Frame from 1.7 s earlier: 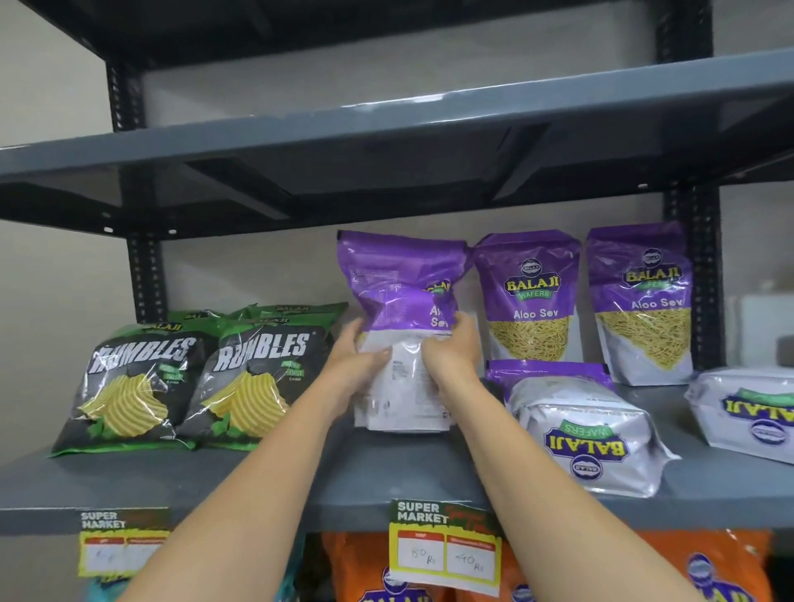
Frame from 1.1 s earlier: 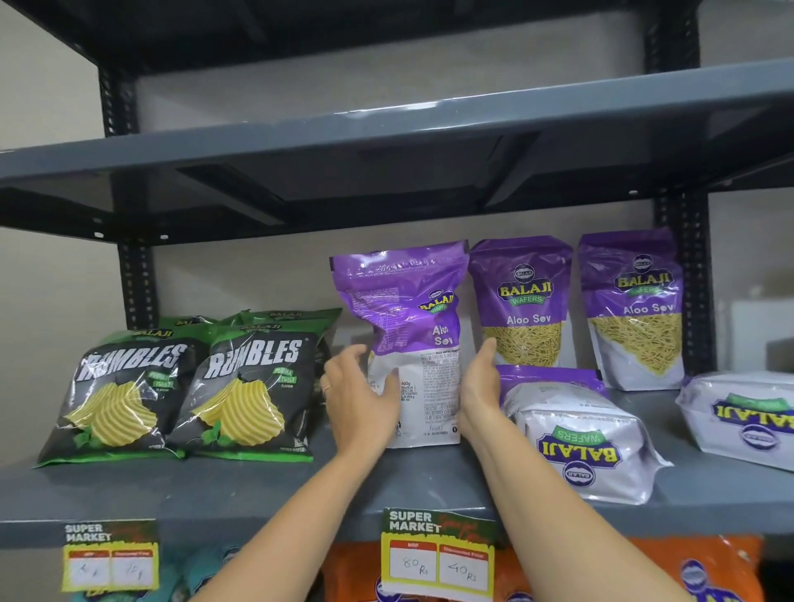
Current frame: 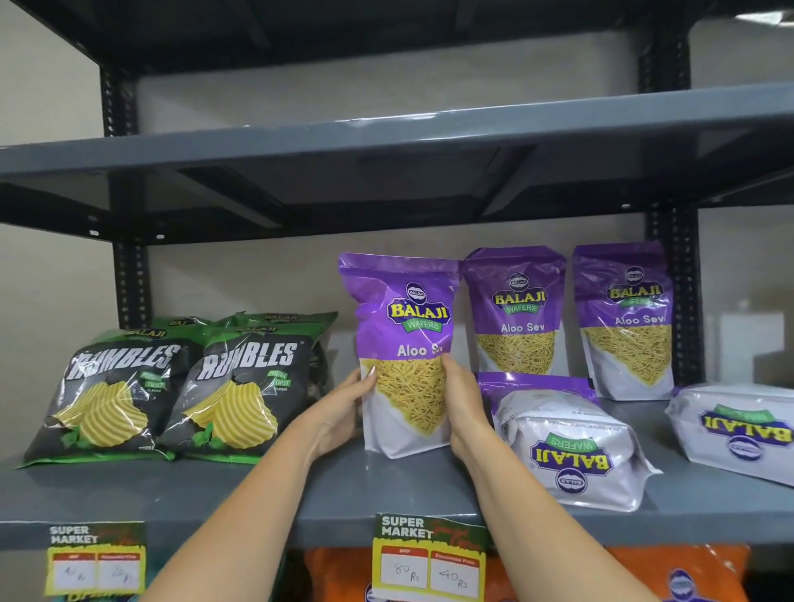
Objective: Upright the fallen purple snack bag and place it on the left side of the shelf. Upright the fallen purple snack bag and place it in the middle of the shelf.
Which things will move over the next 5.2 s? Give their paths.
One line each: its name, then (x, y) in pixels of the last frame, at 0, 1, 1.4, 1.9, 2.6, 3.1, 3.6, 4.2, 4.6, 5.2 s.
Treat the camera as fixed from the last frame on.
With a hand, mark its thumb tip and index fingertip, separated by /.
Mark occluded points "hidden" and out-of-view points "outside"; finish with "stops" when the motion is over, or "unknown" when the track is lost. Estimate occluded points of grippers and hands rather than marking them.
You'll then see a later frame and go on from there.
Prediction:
purple Balaji Aloo Sev bag: (404, 354) (390, 367) (377, 370) stops
purple Balaji Aloo Sev bag: (566, 439) (566, 439) (566, 439) (551, 440) (547, 333) (542, 337) (535, 334) (535, 342) (534, 341) (561, 352)
left hand: (379, 373)/(389, 368) (396, 437)/(368, 383) (371, 395)/(309, 354) (542, 377)/(521, 398) (550, 364)/(495, 301) (547, 372)/(504, 314) (587, 364)/(532, 353) (532, 342)/(526, 353) (512, 329)/(489, 356) (528, 352)/(508, 373)
right hand: (437, 356)/(426, 367) (427, 374)/(433, 384) (445, 375)/(450, 365) (564, 394)/(579, 427) (570, 357)/(606, 316) (614, 321)/(573, 340) (564, 367)/(556, 365) (565, 341)/(560, 347) (557, 351)/(538, 359) (597, 359)/(577, 360)

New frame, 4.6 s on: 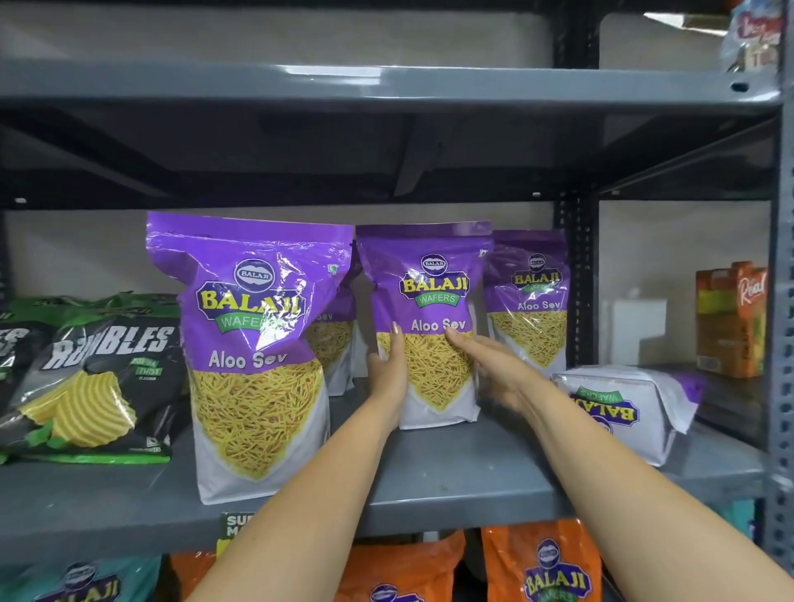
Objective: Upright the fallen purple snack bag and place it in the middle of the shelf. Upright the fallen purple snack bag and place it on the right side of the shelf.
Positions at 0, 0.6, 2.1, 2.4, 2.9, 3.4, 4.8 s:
purple Balaji Aloo Sev bag: (427, 324) (443, 335) (438, 340) stops
purple Balaji Aloo Sev bag: (627, 408) (627, 408) (623, 403) (622, 323) (580, 314) (578, 313) (597, 320)
left hand: (401, 311)/(389, 339) (406, 335)/(400, 356) (594, 353)/(582, 356) (593, 338)/(550, 318) (571, 373)/(515, 329) (591, 364)/(568, 354) (563, 333)/(530, 344)
right hand: (443, 334)/(433, 342) (462, 342)/(466, 343) (659, 369)/(665, 378) (656, 361)/(676, 306) (613, 352)/(629, 319) (633, 354)/(616, 349) (645, 328)/(614, 336)

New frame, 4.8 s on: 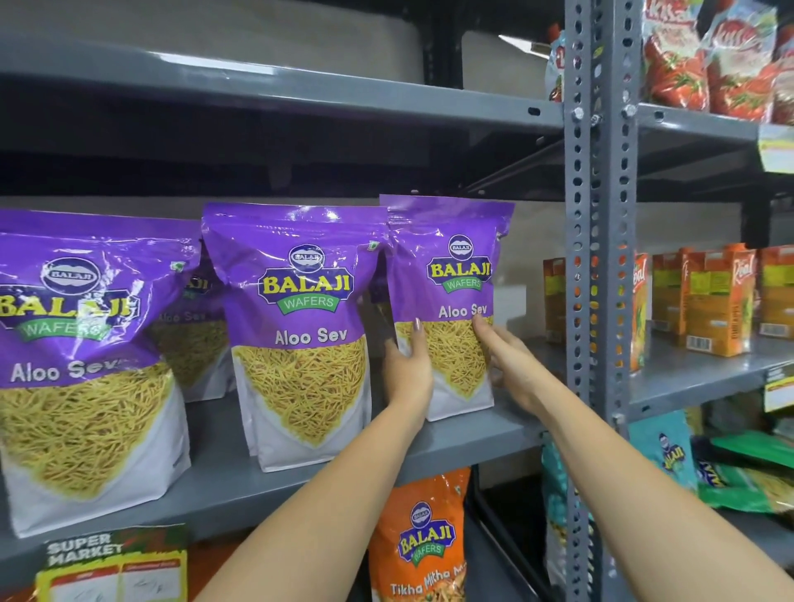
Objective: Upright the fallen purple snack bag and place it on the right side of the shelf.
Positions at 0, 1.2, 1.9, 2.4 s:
purple Balaji Aloo Sev bag: (89, 366) (89, 366) (89, 366) (108, 360)
left hand: (416, 320)/(396, 332) (284, 370)/(228, 328) (264, 399)/(224, 353) (76, 432)/outside
right hand: (474, 311)/(463, 319) (324, 389)/(366, 320) (320, 393)/(366, 337) (89, 448)/(178, 351)

